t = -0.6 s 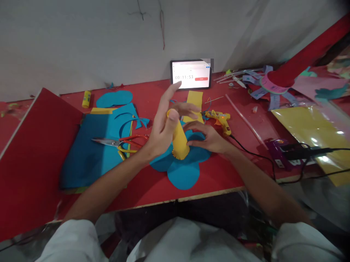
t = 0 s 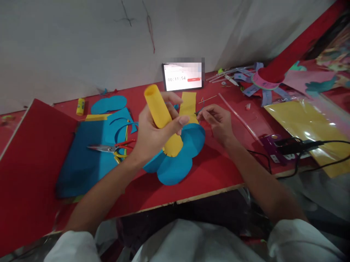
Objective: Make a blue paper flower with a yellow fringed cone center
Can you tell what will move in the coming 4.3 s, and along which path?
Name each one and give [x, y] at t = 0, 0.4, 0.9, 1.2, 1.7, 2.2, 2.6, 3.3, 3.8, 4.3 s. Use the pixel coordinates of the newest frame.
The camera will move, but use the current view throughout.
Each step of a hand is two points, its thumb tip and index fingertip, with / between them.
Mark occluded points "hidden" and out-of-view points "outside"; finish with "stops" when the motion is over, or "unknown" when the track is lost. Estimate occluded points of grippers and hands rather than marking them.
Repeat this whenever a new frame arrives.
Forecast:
blue paper flower with yellow cone center: [172, 146] [157, 107] [158, 111] [158, 111] [158, 112] [158, 113] [157, 114] [156, 114] [156, 114] [156, 109]
left hand: [195, 118]/[182, 107] [169, 75]/[157, 67] [165, 81]/[155, 81] [166, 82]/[156, 83] [167, 101]/[157, 93] unknown
right hand: [203, 112]/[201, 117] [200, 111]/[200, 116] [195, 117]/[194, 122] [191, 120]/[191, 124] [187, 125]/[188, 129] [189, 123]/[189, 127] [189, 123]/[189, 128] [189, 124]/[188, 132] [186, 126]/[187, 134] [207, 117]/[217, 118]

